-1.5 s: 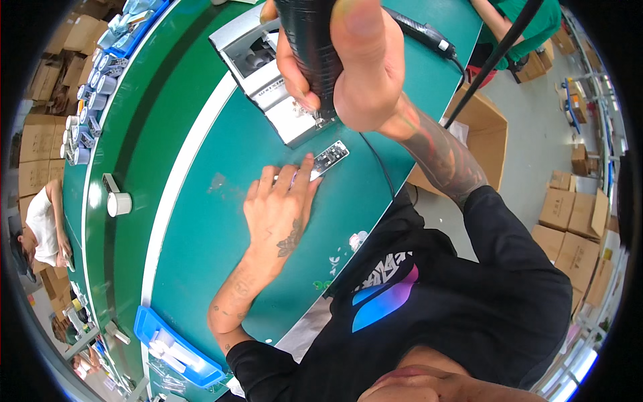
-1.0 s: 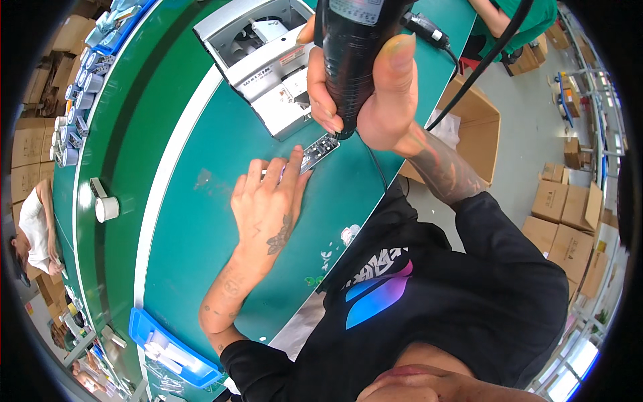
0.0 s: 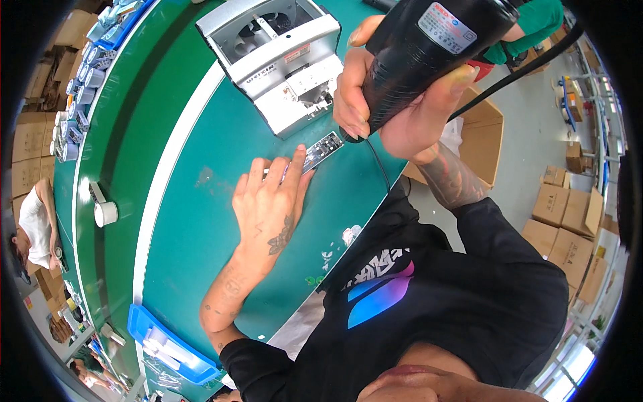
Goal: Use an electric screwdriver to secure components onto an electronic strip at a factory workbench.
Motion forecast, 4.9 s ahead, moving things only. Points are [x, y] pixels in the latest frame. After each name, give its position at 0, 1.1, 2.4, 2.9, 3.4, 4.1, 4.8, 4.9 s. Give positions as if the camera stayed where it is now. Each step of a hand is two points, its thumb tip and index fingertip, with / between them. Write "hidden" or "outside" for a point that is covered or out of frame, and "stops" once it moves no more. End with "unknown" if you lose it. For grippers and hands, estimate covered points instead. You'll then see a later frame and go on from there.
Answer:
black electric screwdriver: [417, 55] [425, 63] [259, 73] [259, 76] [293, 21] [292, 73] [312, 81] [318, 92]
white handheld fan housing with circuit strip: [305, 161] [305, 160] [289, 181] [287, 189] [307, 169] [284, 190] stops
left hand: [305, 178]/[301, 151] [305, 178]/[300, 151] [291, 201]/[261, 157] [293, 200]/[274, 164] [292, 198]/[278, 155] [292, 198]/[278, 158] [295, 199]/[279, 162] [294, 198]/[278, 168]
right hand: [487, 90]/[333, 42] [485, 108]/[347, 56] [291, 85]/[213, 71] [302, 127]/[223, 101] outside [348, 85]/[241, 89] [368, 137]/[248, 103] [392, 165]/[249, 115]

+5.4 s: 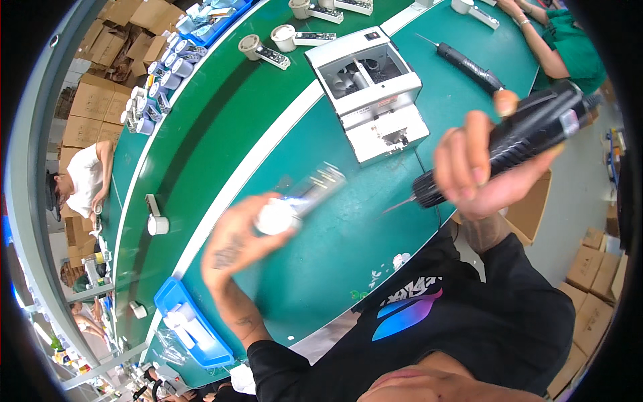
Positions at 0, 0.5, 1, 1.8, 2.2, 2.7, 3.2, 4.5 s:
black electric screwdriver: [512, 141] [344, 106] [453, 117] [383, 50] [430, 100] [415, 94] [457, 103] [444, 108]
white handheld fan housing with circuit strip: [298, 201] [254, 177] [211, 153] stops
white handheld fan housing with circuit strip: [263, 52] [260, 60] [258, 64] [386, 192] [386, 180] stops
left hand: [287, 225]/[277, 195] [283, 157]/[281, 126] [245, 72]/[241, 39] [350, 215]/[332, 195] [356, 209]/[341, 179] stops
right hand: [560, 153]/[496, 102] [484, 136]/[332, 100] [464, 79]/[416, 95] [384, 78]/[358, 68] [436, 119]/[396, 81] [421, 122]/[387, 94] [487, 122]/[405, 88] [463, 120]/[411, 101]

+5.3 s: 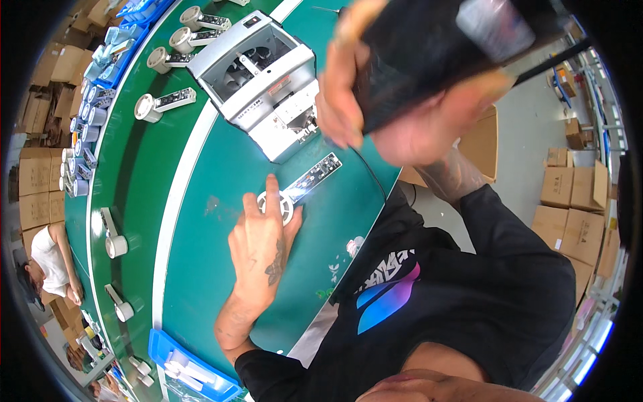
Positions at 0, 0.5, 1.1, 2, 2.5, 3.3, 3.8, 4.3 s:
black electric screwdriver: [442, 55] [267, 86] [222, 126] [277, 74] [251, 127] [443, 98] [445, 93] [313, 25]
white handheld fan housing with circuit strip: [297, 189] [291, 200] [280, 219] [303, 200] [287, 221] [167, 238] [125, 220] [125, 220]
white handheld fan housing with circuit strip: [164, 104] [164, 104] [164, 104] [164, 104] [164, 104] [164, 104] [164, 104] [289, 236]
left hand: [293, 211]/[268, 180] [295, 213]/[261, 184] [297, 214]/[272, 199] [295, 214]/[263, 184] [299, 214]/[274, 201] [178, 242]/[164, 244] [139, 174]/[123, 147] [235, 235]/[237, 209]
right hand: [476, 91]/[313, 68] [269, 92]/[221, 88] [258, 196]/[200, 132] [295, 59]/[244, 73] [301, 168]/[214, 142] [525, 111]/[406, 49] [501, 78]/[382, 53] [361, 36]/[263, 47]

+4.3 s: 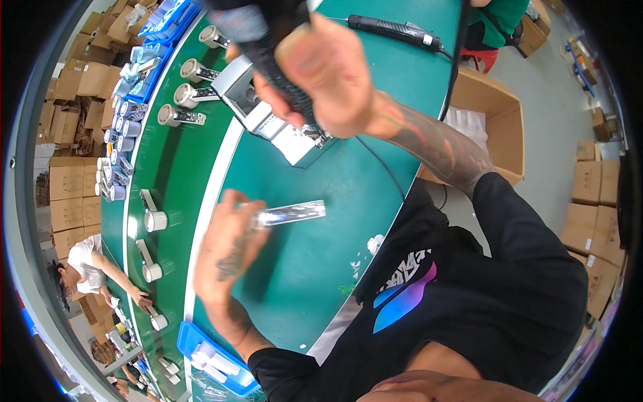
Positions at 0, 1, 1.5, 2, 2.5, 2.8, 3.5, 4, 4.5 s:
black electric screwdriver: [271, 45] [293, 96] [311, 93] [269, 84] [314, 89] [334, 85] [378, 124] [266, 93] [240, 126]
white handheld fan housing with circuit strip: [281, 214] [309, 199] [307, 199] [310, 196] [311, 196] [310, 196] [310, 198] [315, 190] [306, 205]
left hand: [256, 231]/[257, 207] [310, 227]/[299, 205] [309, 226]/[298, 203] [316, 213]/[296, 207] [317, 212]/[298, 208] [316, 213]/[297, 209] [318, 210]/[298, 209] [319, 218]/[289, 189] [319, 222]/[293, 198]
right hand: [290, 47]/[247, 66] [331, 116]/[267, 108] [364, 119]/[280, 106] [264, 76]/[242, 84] [340, 83]/[284, 95] [371, 82]/[293, 94] [411, 163]/[317, 133] [262, 77]/[223, 68] [254, 144]/[218, 139]

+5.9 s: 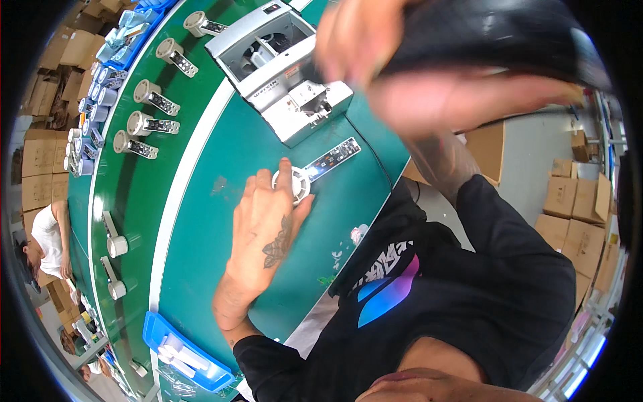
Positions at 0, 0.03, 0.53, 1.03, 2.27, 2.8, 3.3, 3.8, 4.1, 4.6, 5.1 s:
black electric screwdriver: [472, 35] [488, 31] [269, 34] [265, 87] [399, 87] [455, 60] [264, 8] [310, 45] [314, 53] [419, 20] [295, 16]
white handheld fan housing with circuit strip: [313, 170] [317, 168] [311, 169] [297, 187] [115, 229] stops
white handheld fan housing with circuit strip: [134, 146] [134, 146] [134, 146] [134, 146] [134, 146] [122, 183] [295, 180] [296, 179] [295, 179] [305, 163] [308, 172]
left hand: [300, 200]/[282, 168] [299, 201]/[281, 167] [299, 201]/[279, 167] [301, 202]/[284, 178] [117, 218]/[121, 234] [130, 212]/[120, 187] [289, 205]/[258, 198] [288, 205]/[263, 202] [288, 206]/[262, 201] [304, 190]/[278, 166] [316, 177]/[300, 146]
right hand: [390, 33]/[282, 23] [399, 15]/outside outside [293, 105]/[236, 107] [459, 62]/[354, 76] [512, 56]/[411, 36] [285, 4]/[247, 30] [341, 41]/[278, 59] [358, 65]/[273, 74] [501, 42]/[325, 44] outside/[258, 12]

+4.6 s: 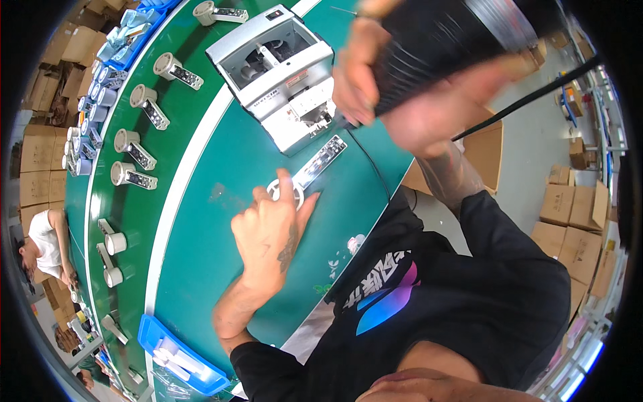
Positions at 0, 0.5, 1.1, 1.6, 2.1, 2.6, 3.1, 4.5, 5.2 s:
black electric screwdriver: [442, 45] [312, 29] [347, 27] [380, 45] [400, 48] [415, 48] [306, 12] [387, 1] [313, 24]
white handheld fan housing with circuit strip: [306, 173] [309, 176] [316, 158] [319, 157] [317, 154] [317, 148] [307, 148] [319, 130] [308, 137]
left hand: [305, 201]/[280, 175] [317, 189]/[303, 157] [319, 174]/[311, 153] [319, 174]/[310, 153] [319, 172]/[311, 151] [320, 163]/[313, 143] [311, 175]/[296, 138] [302, 178]/[289, 139] [306, 169]/[291, 142]
right hand: [521, 75]/[340, 60] [340, 14]/[270, 20] [380, 14]/[301, 31] [427, 51]/[322, 52] [453, 71]/[338, 60] [472, 67]/[341, 56] [335, 1]/[278, 18] outside [349, 29]/[279, 42]

